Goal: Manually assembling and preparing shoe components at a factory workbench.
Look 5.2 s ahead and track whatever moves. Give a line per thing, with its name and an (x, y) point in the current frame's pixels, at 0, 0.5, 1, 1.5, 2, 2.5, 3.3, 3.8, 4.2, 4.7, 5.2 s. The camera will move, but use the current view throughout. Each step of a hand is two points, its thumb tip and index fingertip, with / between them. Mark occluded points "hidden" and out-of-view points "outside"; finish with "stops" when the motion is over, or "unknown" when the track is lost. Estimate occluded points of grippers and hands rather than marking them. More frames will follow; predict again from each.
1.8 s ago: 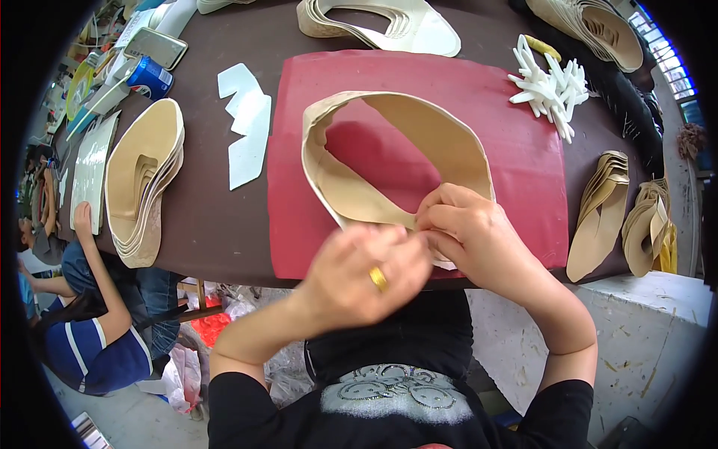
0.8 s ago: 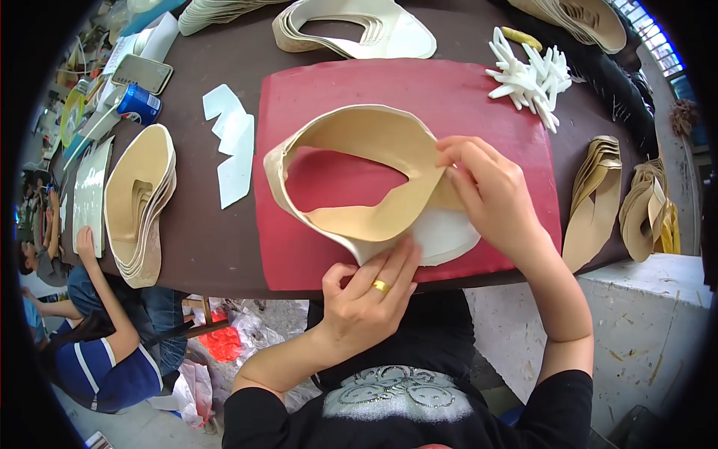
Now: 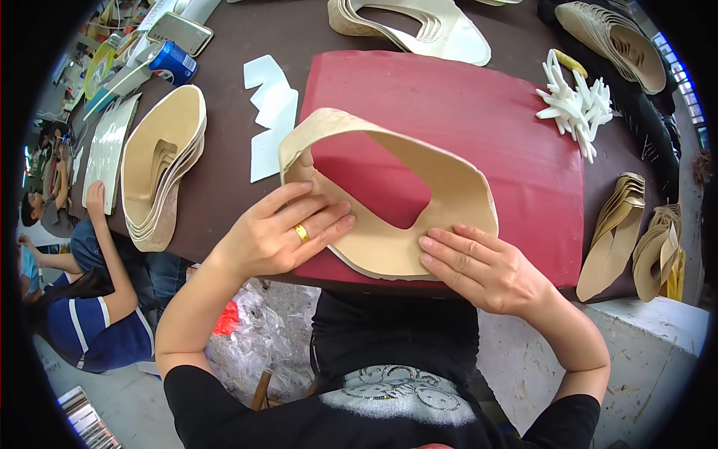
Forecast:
cream shoe upper with tan lining: (389, 196) (387, 195) (406, 177) (404, 152) (410, 187) (412, 194) (148, 169) (160, 153) stops
cream patterned shoe upper: (413, 25) (413, 25) (413, 25) (413, 25) (413, 25) (413, 25) (413, 25) (413, 25) (400, 19) (539, 82) (482, 162)
left hand: (326, 224)/(347, 213) (332, 243)/(357, 234) (357, 262)/(385, 250) (352, 223)/(375, 205) (412, 200)/(397, 156) (400, 223)/(388, 195) (151, 208)/(145, 199) (198, 185)/(185, 159) (406, 77)/(401, 47) (395, 24)/outside (493, 258)/(495, 236)
right hand: (448, 271)/(432, 252) (443, 284)/(424, 257) (404, 338)/(397, 263) (505, 219)/(513, 165) (528, 142)/(516, 132) (535, 145)/(517, 136) (543, 160)/(516, 154) (436, 62)/(437, 47) (409, 36)/(414, 40) (538, 63)/(543, 67) (590, 280)/(601, 269)

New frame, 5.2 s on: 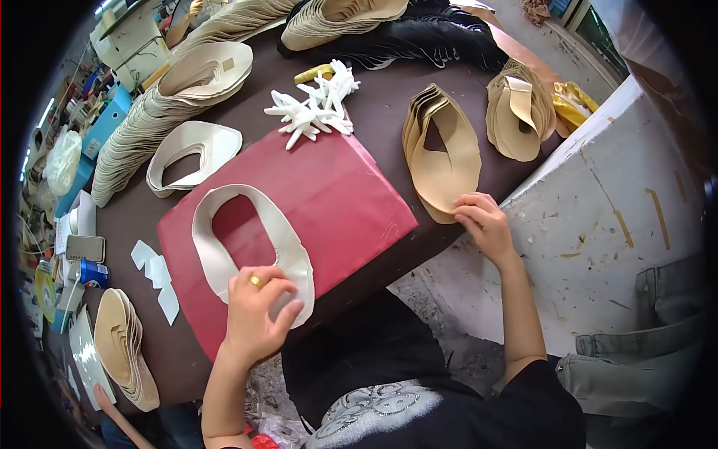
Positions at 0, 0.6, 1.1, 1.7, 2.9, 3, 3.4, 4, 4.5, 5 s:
cream patterned shoe upper: (254, 253) (243, 276) (243, 276) (243, 276) (247, 290) (245, 291) (242, 298) (239, 300) (243, 293) (248, 257)
tan shoe lining: (443, 157) (434, 192) (255, 274) (262, 273) (263, 272) (257, 271) (259, 285) (257, 293) (254, 298) (257, 254)
left hand: (302, 307)/(295, 291) (368, 183)/(363, 184) (240, 314)/(223, 298) (248, 312)/(231, 307) (314, 326)/(296, 301) (306, 328)/(291, 302) (297, 351)/(283, 324) (296, 304)/(280, 276) (296, 306)/(276, 283) (283, 283)/(269, 262)
right hand: (454, 230)/(454, 212) (472, 178)/(473, 178) (297, 271)/(288, 246) (304, 274)/(291, 251) (286, 247)/(285, 244) (283, 245)/(287, 247) (294, 258)/(294, 252) (272, 246)/(255, 236) (291, 225)/(286, 220) (286, 217)/(285, 214)

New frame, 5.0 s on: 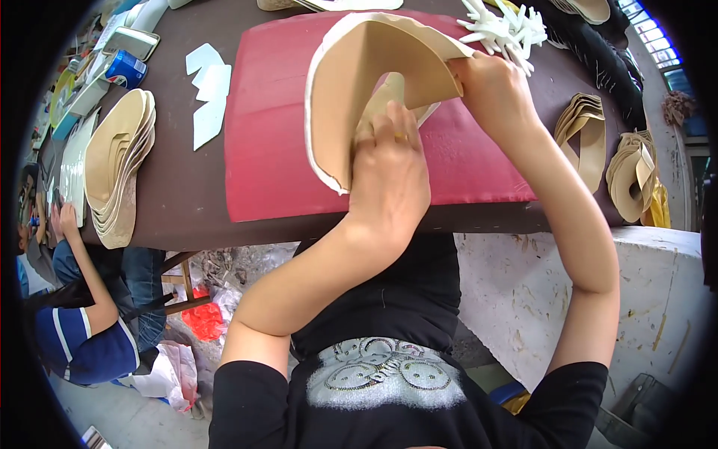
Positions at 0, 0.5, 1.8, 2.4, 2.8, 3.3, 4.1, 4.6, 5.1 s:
cream patterned shoe upper: (376, 90) (424, 58) (469, 50) (490, 38) (365, 98) (318, 107) (321, 122) (327, 131) (313, 112)
tan shoe lining: (379, 95) (436, 57) (497, 67) (498, 53) (378, 124) (334, 129) (349, 156) (353, 164) (326, 117)
left hand: (401, 143)/(403, 110) (431, 123)/(420, 99) (431, 97)/(430, 94) (453, 80)/(448, 78) (285, 139)/(299, 112) (318, 184)/(310, 130) (302, 182)/(303, 150) (238, 187)/(258, 169) (268, 202)/(278, 189)
right hand: (457, 79)/(458, 76) (471, 68)/(473, 62) (476, 77)/(490, 88) (493, 80)/(502, 90) (422, 154)/(400, 115) (388, 143)/(376, 127) (399, 162)/(385, 143) (357, 234)/(348, 174) (403, 174)/(411, 112)

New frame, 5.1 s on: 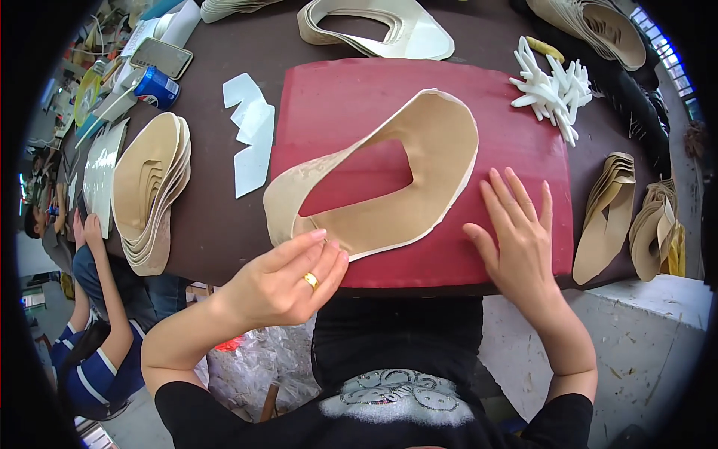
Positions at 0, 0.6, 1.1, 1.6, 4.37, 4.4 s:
cream patterned shoe upper: (376, 182) (408, 153) (423, 168) (432, 162) (146, 193) (146, 193)
tan shoe lining: (387, 185) (426, 153) (422, 162) (432, 158) (142, 179) (142, 179)
cream patterned shoe upper: (378, 26) (378, 26) (378, 26) (378, 26) outside outside
left hand: (327, 264)/(338, 253) (308, 277)/(319, 271) (374, 277)/(372, 268) (371, 287)/(375, 277) (420, 91)/(397, 83) (419, 90)/(400, 81)
right hand: (453, 244)/(467, 186) (375, 268)/(364, 238) (446, 280)/(433, 262) (441, 286)/(426, 271) outside outside

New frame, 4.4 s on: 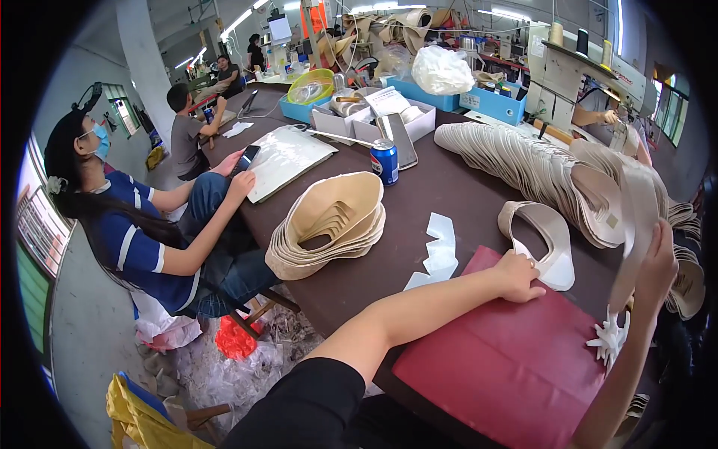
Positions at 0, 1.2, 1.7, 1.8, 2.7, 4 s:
cream patterned shoe upper: (635, 230) (532, 350) (532, 350) (532, 350) (532, 350) (527, 344)
tan shoe lining: (608, 418) (608, 418) (583, 345) (553, 345) (535, 347) (537, 346)
left hand: (540, 286)/(531, 274) (590, 424)/(594, 406) (573, 327)/(576, 312) (540, 334)/(544, 313) (504, 350)/(505, 330) (527, 396)/(548, 369)
right hand: (649, 233)/(650, 230) (597, 448)/(605, 444) (601, 374)/(607, 363) (575, 370)/(584, 355) (543, 380)/(552, 369) (579, 352)/(580, 344)

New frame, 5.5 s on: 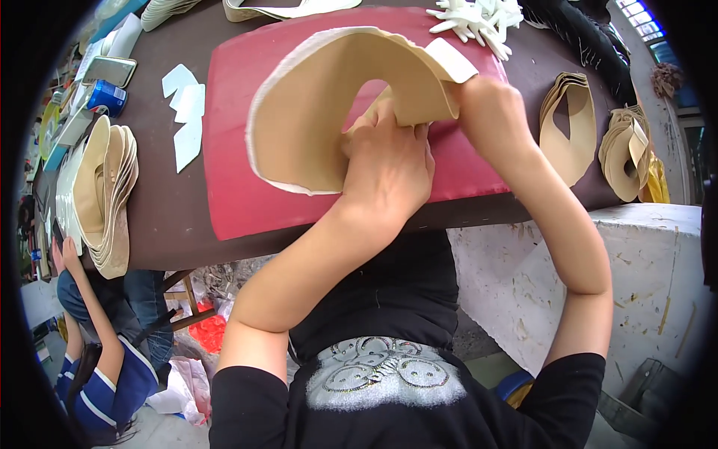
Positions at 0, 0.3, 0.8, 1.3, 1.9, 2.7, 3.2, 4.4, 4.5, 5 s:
cream patterned shoe upper: (353, 107) (406, 60) (421, 61) (431, 35) (470, 53) (451, 75) (306, 143) (314, 185) (312, 173) (315, 158)
tan shoe lining: (353, 112) (415, 60) (430, 54) (439, 32) (504, 62) (470, 83) (332, 163) (438, 132) (428, 123) (336, 194)
left hand: (419, 142)/(410, 109) (414, 143)/(407, 116) (437, 122)/(435, 95) (445, 92)/(439, 92) (444, 103)/(441, 97) (392, 109)/(383, 110) (265, 205)/(268, 169) (285, 230)/(291, 192) (294, 230)/(298, 188) (299, 244)/(301, 195)
right hand: (464, 97)/(464, 93) (466, 71)/(463, 66) (470, 75)/(479, 74) (477, 69)/(493, 71) (486, 93)/(498, 102) (487, 136)/(494, 118) (369, 197)/(349, 165) (374, 198)/(358, 188) (380, 198)/(362, 187) (381, 228)/(361, 190)

